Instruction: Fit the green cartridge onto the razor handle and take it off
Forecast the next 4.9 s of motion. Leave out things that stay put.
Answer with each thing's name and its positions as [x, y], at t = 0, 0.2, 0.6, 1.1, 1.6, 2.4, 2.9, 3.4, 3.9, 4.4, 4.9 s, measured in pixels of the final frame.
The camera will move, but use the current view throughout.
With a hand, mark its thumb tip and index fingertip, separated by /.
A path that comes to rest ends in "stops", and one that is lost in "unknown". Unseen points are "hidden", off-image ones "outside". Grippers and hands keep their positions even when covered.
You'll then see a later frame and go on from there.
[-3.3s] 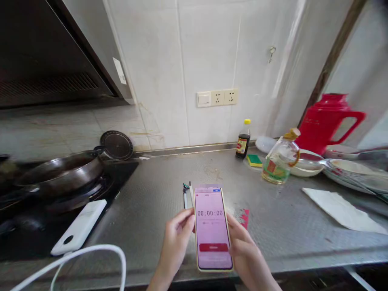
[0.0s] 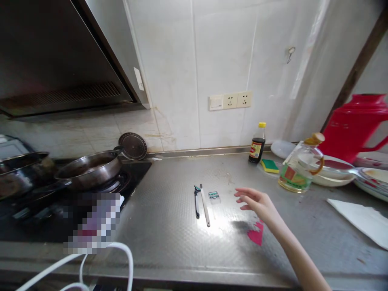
black and silver razor handle: [196, 205] [196, 205] [196, 202] [193, 183] [202, 171] [211, 173] [212, 178] [198, 191] [208, 187] [208, 187] [210, 183]
green razor cartridge: [197, 188] [197, 188] [197, 188] [193, 171] [204, 155] [209, 157] [211, 164] [197, 175] [206, 172] [206, 170] [196, 175]
right hand: [240, 196]/[235, 191] [231, 192]/[225, 187] [224, 178]/[218, 177] [223, 176]/[218, 174] [210, 165]/[205, 164] [209, 168]/[211, 168] [211, 169]/[209, 173] [198, 175]/[194, 186] [207, 173]/[205, 184] [205, 173]/[205, 183] [210, 171]/[204, 177]

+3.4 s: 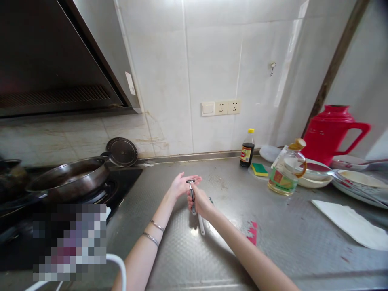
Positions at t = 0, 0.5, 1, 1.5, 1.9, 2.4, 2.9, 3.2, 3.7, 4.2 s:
black and silver razor handle: [192, 198] [202, 194] [202, 193] [204, 189] [208, 184] [208, 184] [202, 181] [198, 181] [189, 175] [188, 175]
green razor cartridge: [190, 182] [200, 178] [200, 176] [190, 181] [186, 184] [181, 189] stops
white toothbrush: [201, 221] [201, 221] [201, 221] [201, 221] [201, 221] [201, 221] [201, 221] [201, 221] [198, 214] [196, 206]
left hand: [185, 173]/[197, 176] [195, 170]/[208, 174] [196, 170]/[207, 171] [193, 177]/[196, 174] [184, 188]/[187, 181] [185, 190]/[187, 181] [204, 190]/[205, 184] [203, 185]/[204, 185] [194, 178]/[193, 179] [193, 177]/[192, 178]
right hand: [192, 182]/[188, 193] [200, 179]/[199, 190] [198, 179]/[198, 190] [203, 177]/[198, 183] [207, 177]/[202, 175] [207, 177]/[203, 176] [201, 178]/[201, 178] [202, 179]/[201, 175] [198, 211]/[199, 211] [200, 208]/[200, 214]

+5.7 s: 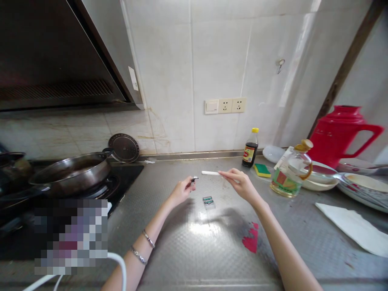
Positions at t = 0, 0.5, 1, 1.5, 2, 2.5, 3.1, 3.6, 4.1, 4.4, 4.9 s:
black and silver razor handle: [190, 184] [194, 185] [199, 188] [198, 188] [199, 189] [198, 188] [199, 191] [198, 190] [198, 190] [194, 185] [200, 190]
white toothbrush: [217, 174] [212, 177] [217, 177] [220, 173] [212, 177] [218, 172] [212, 174] [218, 172] [214, 175] [221, 170] [209, 187]
left hand: [195, 187]/[196, 186] [197, 189]/[198, 187] [204, 192]/[204, 187] [204, 192]/[204, 188] [204, 192]/[204, 188] [205, 190]/[200, 188] [205, 191]/[202, 190] [205, 192]/[202, 191] [204, 192]/[201, 190] [201, 187]/[197, 186] [204, 193]/[206, 187]
right hand: [224, 178]/[217, 173] [222, 180]/[214, 175] [225, 179]/[218, 175] [227, 177]/[220, 172] [222, 180]/[215, 174] [225, 177]/[218, 172] [221, 178]/[215, 172] [222, 177]/[217, 172] [222, 178]/[216, 174] [227, 178]/[223, 170] [215, 200]/[210, 186]

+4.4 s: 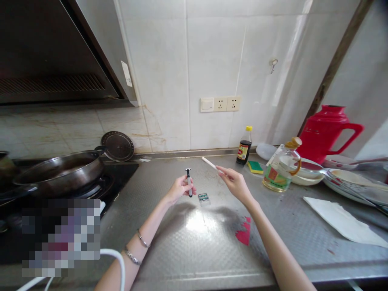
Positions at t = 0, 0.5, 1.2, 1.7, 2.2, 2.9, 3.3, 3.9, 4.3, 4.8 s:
white toothbrush: [215, 167] [203, 184] [203, 182] [205, 182] [207, 179] [206, 188] [202, 191] [215, 185] [214, 191] [212, 189]
left hand: [196, 185]/[192, 183] [199, 190]/[201, 184] [198, 187]/[200, 181] [199, 186]/[198, 182] [201, 189]/[199, 184] [200, 189]/[200, 184] [200, 189]/[201, 181] [197, 187]/[198, 186] stops
right hand: [221, 174]/[217, 167] [209, 197]/[204, 183] [209, 197]/[204, 182] [211, 196]/[207, 181] [212, 196]/[209, 180] [210, 204]/[207, 188] [208, 206]/[204, 189] [221, 193]/[216, 193] [217, 191]/[219, 197] [217, 190]/[219, 196]

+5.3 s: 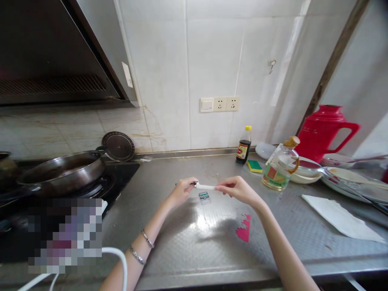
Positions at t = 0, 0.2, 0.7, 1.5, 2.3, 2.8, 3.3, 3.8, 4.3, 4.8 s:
white toothbrush: [214, 188] [225, 185] [210, 182] [218, 176] [210, 169] [212, 167] [212, 169] [207, 176] [212, 179] [212, 180]
right hand: [218, 188]/[219, 193] [228, 187]/[228, 192] [213, 187]/[210, 188] [221, 180]/[217, 181] [212, 170]/[215, 176] [214, 170]/[215, 176] [216, 174]/[212, 164] [213, 189]/[207, 177] [219, 190]/[213, 179] [222, 191]/[213, 182]

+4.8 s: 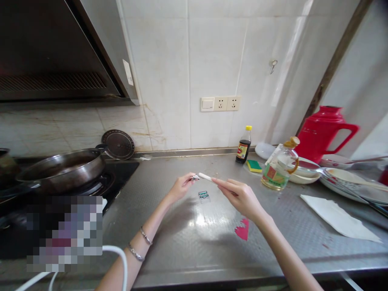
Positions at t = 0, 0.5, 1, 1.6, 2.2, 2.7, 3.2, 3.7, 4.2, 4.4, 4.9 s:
black and silver razor handle: [193, 179] [193, 180] [196, 181] [195, 181] [196, 180] [197, 187] stops
white toothbrush: [212, 179] [210, 182] [211, 191] [214, 183] [216, 181] [214, 171] [208, 175] [211, 175] [211, 175] [210, 176] [215, 172]
left hand: [195, 182]/[199, 179] [197, 184]/[201, 181] [197, 185]/[201, 182] [197, 185]/[201, 182] [197, 184]/[201, 181] [200, 187]/[200, 184] [199, 188]/[201, 187] [201, 192]/[202, 190] [201, 190]/[200, 187] stops
right hand: [222, 190]/[213, 181] [220, 191]/[212, 182] [221, 195]/[212, 188] [223, 192]/[214, 184] [225, 191]/[216, 183] [220, 178]/[214, 171] [214, 178]/[207, 173] [216, 180]/[210, 175] [217, 179]/[211, 175] [216, 179]/[210, 175] [219, 177]/[213, 172]

